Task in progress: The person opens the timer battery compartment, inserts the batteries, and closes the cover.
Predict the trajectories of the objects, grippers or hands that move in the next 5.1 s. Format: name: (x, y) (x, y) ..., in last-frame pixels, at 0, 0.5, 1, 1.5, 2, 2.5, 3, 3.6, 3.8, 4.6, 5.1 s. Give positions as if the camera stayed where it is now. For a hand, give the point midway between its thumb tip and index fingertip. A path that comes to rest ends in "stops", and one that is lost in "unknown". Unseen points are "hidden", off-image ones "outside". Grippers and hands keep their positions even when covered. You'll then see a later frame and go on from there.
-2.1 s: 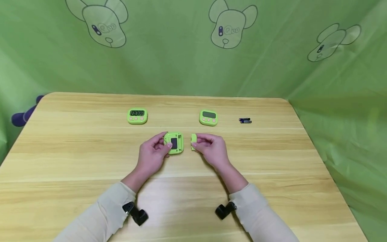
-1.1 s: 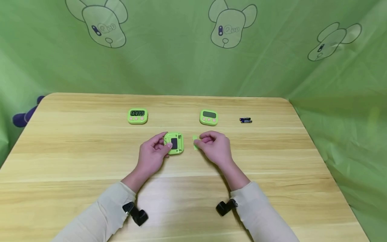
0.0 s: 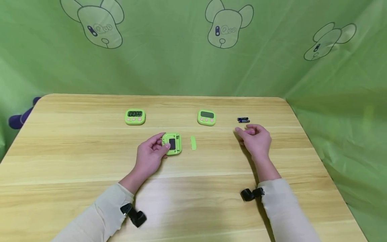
black AAA battery: (244, 122) (244, 122) (245, 122) (245, 124) (234, 130) (216, 136) (201, 139) (183, 144) (181, 145) (178, 144) (178, 142)
right hand: (249, 127) (253, 121) (252, 121) (251, 123) (241, 129) (223, 136) (209, 141) (192, 146) (191, 147) (189, 142) (188, 142)

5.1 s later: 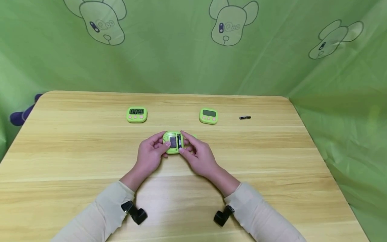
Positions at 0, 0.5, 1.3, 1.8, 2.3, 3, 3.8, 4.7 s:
green battery cover: (195, 141) (195, 141) (195, 141) (193, 141) (192, 141) (182, 143) (181, 145) (179, 142)
right hand: (190, 141) (189, 140) (206, 136) (204, 138) (202, 139) (193, 141) (191, 144) (185, 143)

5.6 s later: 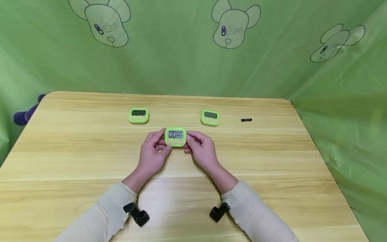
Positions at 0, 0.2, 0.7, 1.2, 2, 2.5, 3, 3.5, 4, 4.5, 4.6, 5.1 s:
green digital timer: (175, 137) (176, 135) (177, 124) (175, 117) (176, 115) stops
green digital timer: (210, 118) (210, 118) (210, 118) (210, 118) (210, 118) (210, 118) (210, 118) (210, 118) (211, 118) (212, 124) (211, 126) (199, 135)
left hand: (178, 137) (179, 135) (180, 124) (178, 118) (178, 116) (179, 124) (204, 130) (213, 118) (215, 118) (216, 124) (215, 126) (204, 135)
right hand: (195, 135) (194, 134) (194, 125) (191, 118) (193, 116) (197, 129) (220, 132) (229, 120) (226, 120) (225, 129) (224, 130) (212, 140)

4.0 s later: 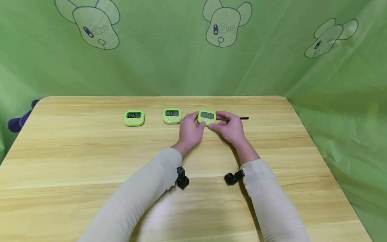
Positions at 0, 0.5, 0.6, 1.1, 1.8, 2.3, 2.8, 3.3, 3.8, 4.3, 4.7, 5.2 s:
green digital timer: (207, 118) (208, 124) (207, 126) (195, 135) (185, 141) (187, 143) stops
left hand: (211, 117) (212, 124) (211, 125) (200, 135) (190, 136) (193, 139) stops
right hand: (222, 119) (222, 128) (220, 129) (209, 139) (202, 146) (202, 141) stops

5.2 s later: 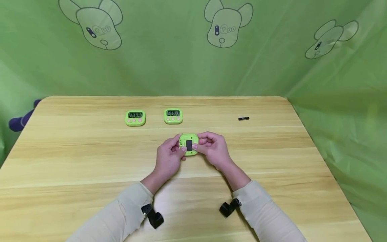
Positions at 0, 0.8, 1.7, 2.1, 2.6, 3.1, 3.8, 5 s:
green battery cover: (196, 143) (198, 142) (208, 141) (211, 140) stops
right hand: (204, 142) (205, 140) (217, 138) (221, 137) (222, 137) (240, 130) (252, 118) (251, 122)

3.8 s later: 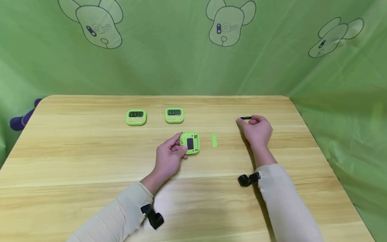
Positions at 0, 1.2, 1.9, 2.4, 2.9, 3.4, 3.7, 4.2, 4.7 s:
black AAA battery: (246, 118) (246, 121) (233, 133) (214, 141) (203, 144) (198, 145) stops
right hand: (254, 118) (253, 121) (241, 134) (223, 143) (212, 146) (208, 147) (206, 148) (207, 147) (207, 143)

